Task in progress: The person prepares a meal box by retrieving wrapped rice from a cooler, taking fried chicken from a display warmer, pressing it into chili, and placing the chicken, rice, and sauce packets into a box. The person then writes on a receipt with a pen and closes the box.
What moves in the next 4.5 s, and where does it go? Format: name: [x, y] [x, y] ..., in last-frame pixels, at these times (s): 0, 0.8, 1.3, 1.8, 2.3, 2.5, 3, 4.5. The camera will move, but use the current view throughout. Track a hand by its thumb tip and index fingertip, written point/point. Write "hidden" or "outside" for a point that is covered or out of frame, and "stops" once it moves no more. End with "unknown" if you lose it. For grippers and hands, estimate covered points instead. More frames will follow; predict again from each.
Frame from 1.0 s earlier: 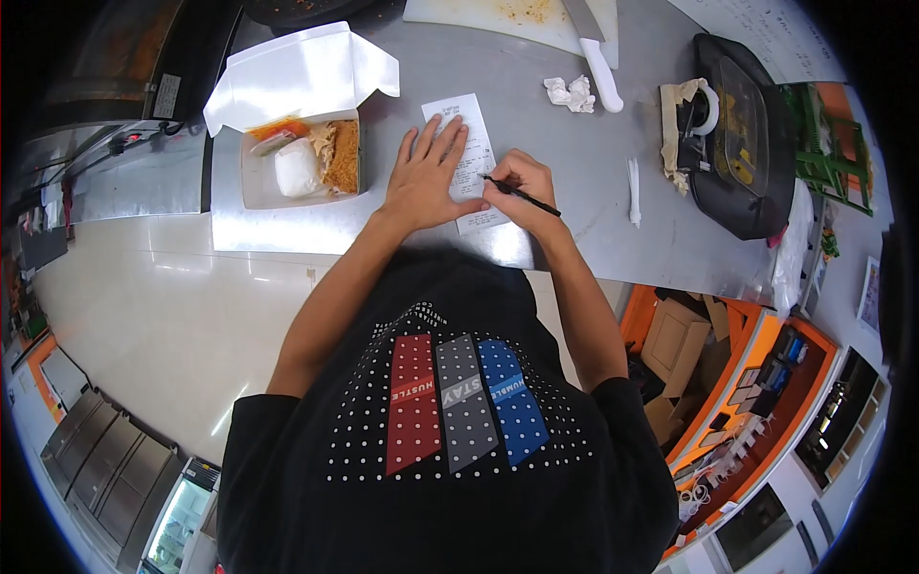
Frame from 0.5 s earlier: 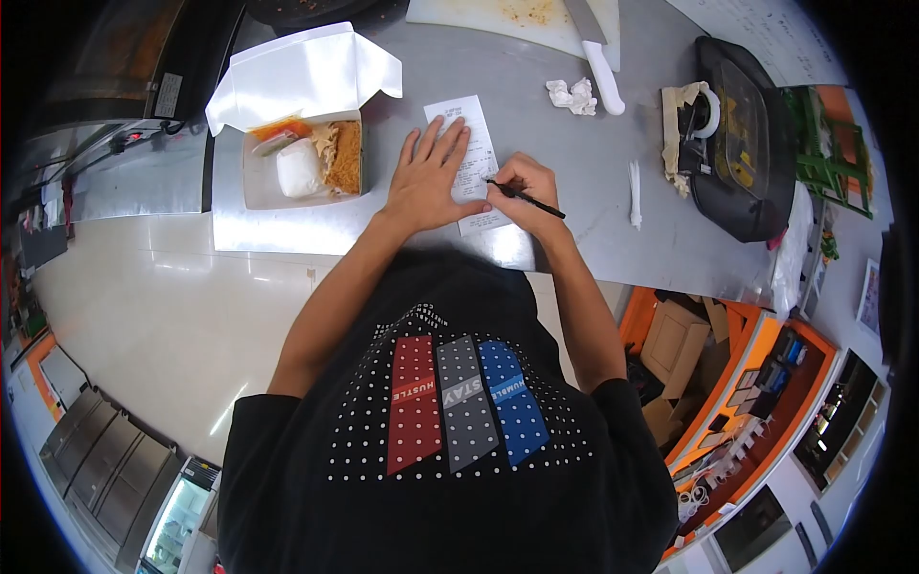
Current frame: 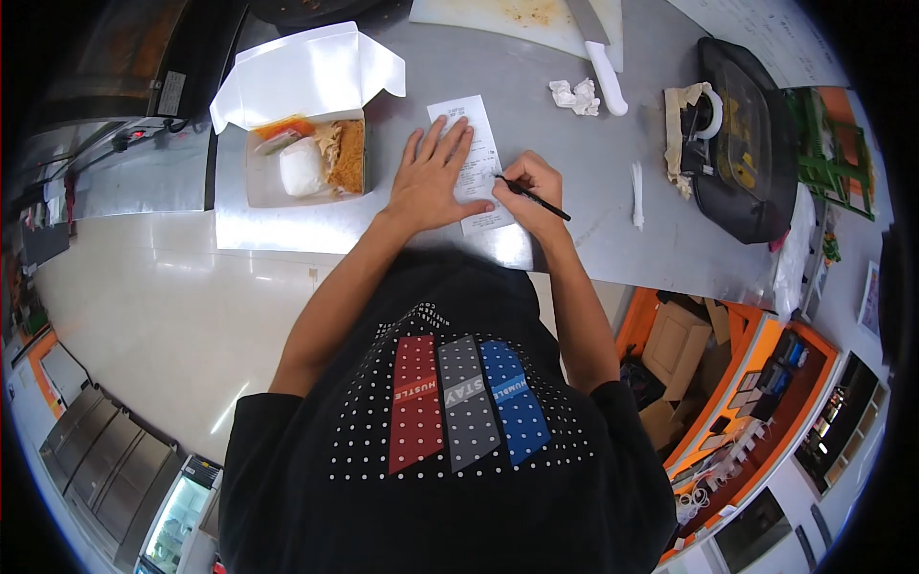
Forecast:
black pen: [533, 198] [534, 200] [525, 203] [520, 189] [559, 151] [530, 159] stops
white paper receipt: [474, 162] [473, 162] [474, 161] [473, 161] [520, 176] [524, 171] stops
left hand: [486, 206]/[466, 131] [486, 210]/[466, 131] [480, 212]/[464, 130] [483, 216]/[464, 130] [513, 227]/[524, 142] [518, 219]/[511, 125] [485, 199]/[481, 155] [270, 147]/[269, 129]
right hand: [500, 183]/[512, 182] [502, 182]/[508, 177] [490, 209]/[501, 203] [493, 187]/[502, 182] [556, 167]/[562, 158] [541, 181]/[547, 163] [534, 187]/[544, 163] [587, 195]/[590, 187]

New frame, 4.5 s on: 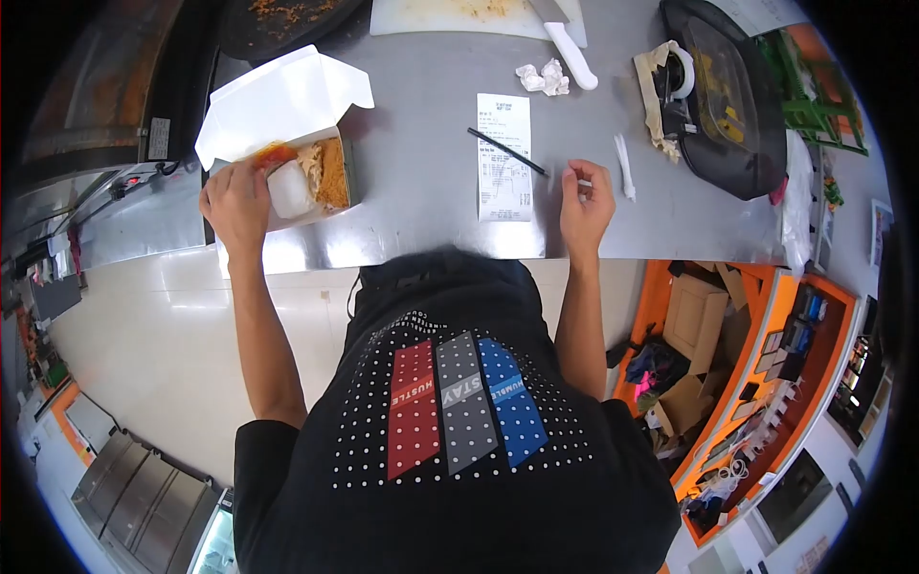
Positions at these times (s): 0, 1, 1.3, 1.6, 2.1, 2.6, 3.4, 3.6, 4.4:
red and white cardboard meal box: [294, 175] [287, 176] [284, 186] [285, 187] stops
left hand: [257, 175]/[253, 159] [210, 150]/[196, 141] [222, 196]/[220, 191] [236, 202]/[234, 196] [242, 205]/[233, 177] [243, 213]/[240, 182] [263, 212]/[254, 172] [273, 221]/[254, 170] [266, 230]/[259, 177]
right hand: [569, 172]/[571, 164] [341, 85]/[355, 56] [343, 160]/[332, 141] [336, 190]/[333, 172] [337, 198]/[332, 163] [314, 220]/[326, 166] [300, 209]/[310, 158] [297, 220]/[303, 163] [319, 223]/[295, 186]

